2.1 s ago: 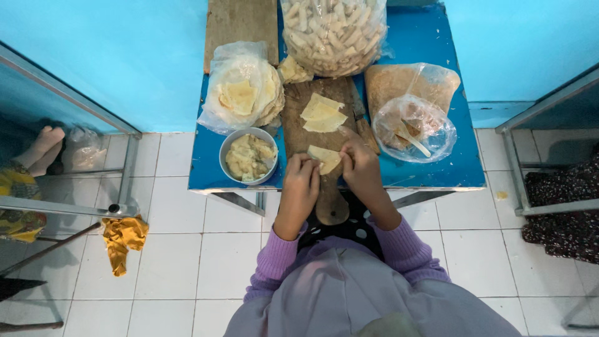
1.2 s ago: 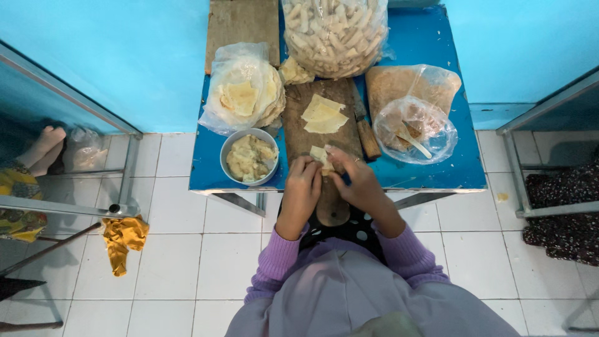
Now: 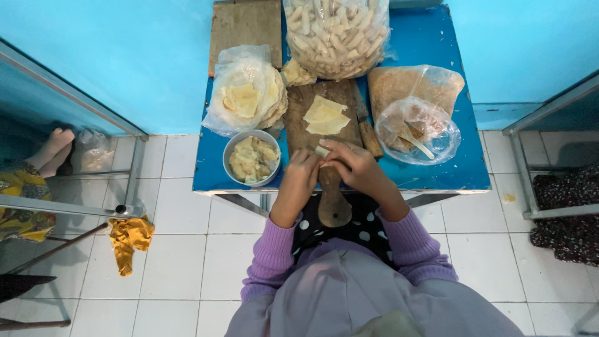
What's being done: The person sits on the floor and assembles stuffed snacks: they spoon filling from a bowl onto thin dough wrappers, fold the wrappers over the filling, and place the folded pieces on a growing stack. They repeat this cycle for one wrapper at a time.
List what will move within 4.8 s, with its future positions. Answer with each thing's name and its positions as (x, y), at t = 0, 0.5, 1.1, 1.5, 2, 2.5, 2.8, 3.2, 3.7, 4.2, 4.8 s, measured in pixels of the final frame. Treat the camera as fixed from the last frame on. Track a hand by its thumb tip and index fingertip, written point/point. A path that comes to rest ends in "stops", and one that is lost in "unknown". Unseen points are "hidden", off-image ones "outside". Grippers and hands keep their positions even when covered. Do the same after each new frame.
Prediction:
thin yellow dough wrapper: (322, 154) (320, 152) (317, 151) (315, 148) (348, 141) hidden hidden hidden hidden hidden hidden
thin yellow dough wrapper: (328, 122) (328, 122) (328, 122) (328, 122) (328, 122) (328, 122) (329, 120) (331, 120) (331, 158) stops
white plastic spoon: (418, 144) (418, 144) (418, 144) (418, 144) (418, 144) (417, 143) (416, 142) (415, 141) (419, 137) (436, 143) (343, 158)
left hand: (319, 164)/(320, 160) (317, 161)/(319, 156) (313, 161)/(312, 155) (312, 151)/(309, 137) (334, 161)/(317, 133) (323, 136)/(309, 124) (324, 130)/(313, 123) (322, 122)/(317, 108) (318, 162)/(314, 148) (316, 162)/(308, 141) (312, 161)/(303, 143)
right hand: (329, 164)/(324, 141) (332, 157)/(321, 132) (326, 154)/(316, 135) (326, 152)/(314, 129) (355, 146)/(366, 110) (409, 3)/outside (418, 119)/(437, 101) (419, 150)/(432, 136) (422, 136)/(433, 125) (468, 149)/(485, 137) (367, 167)/(374, 158)

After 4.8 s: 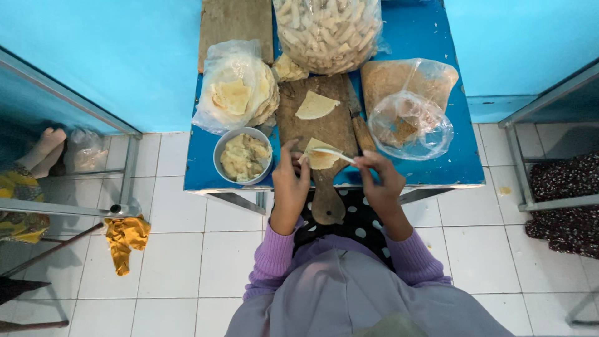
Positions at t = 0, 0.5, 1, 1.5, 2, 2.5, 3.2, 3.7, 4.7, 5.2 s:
white plastic spoon: (337, 154) (333, 158) (423, 140) (426, 137) (341, 155) (329, 156) (419, 136) (407, 135) stops
left hand: (305, 158)/(296, 139) (306, 157)/(297, 139) (308, 159)/(300, 142) (309, 162)/(299, 143) (308, 161)/(299, 142) (307, 161)/(297, 142) (310, 162)/(314, 151) (314, 164)/(318, 155) stops
right hand: (361, 163)/(368, 154) (362, 174)/(359, 170) (444, 146)/(450, 133) (452, 142)/(469, 132) (365, 160)/(373, 152) (354, 171)/(351, 169) (441, 140)/(460, 125) (337, 155)/(339, 131) (331, 166)/(328, 151) (327, 168)/(326, 148)

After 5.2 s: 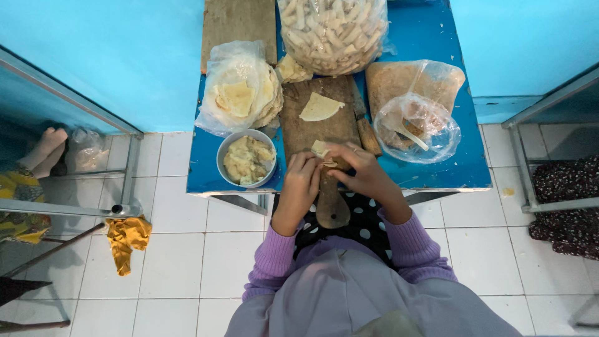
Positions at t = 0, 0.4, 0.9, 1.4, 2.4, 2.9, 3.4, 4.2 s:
thin yellow dough wrapper: (324, 154) (320, 153) (320, 151) (318, 147) (324, 147) (351, 142) hidden hidden
thin yellow dough wrapper: (319, 108) (319, 108) (319, 108) (319, 108) (319, 108) (319, 108) (322, 106) (329, 150)
left hand: (319, 168)/(320, 162) (315, 162)/(317, 155) (318, 165)/(318, 160) (314, 154)/(315, 151) (319, 155)/(307, 133) (339, 155)/(322, 129) (318, 119)/(303, 111) (314, 145)/(309, 138)
right hand: (332, 171)/(331, 150) (328, 158)/(323, 132) (328, 158)/(321, 133) (324, 155)/(315, 130) (330, 151)/(331, 115) (360, 145)/(346, 97) unknown

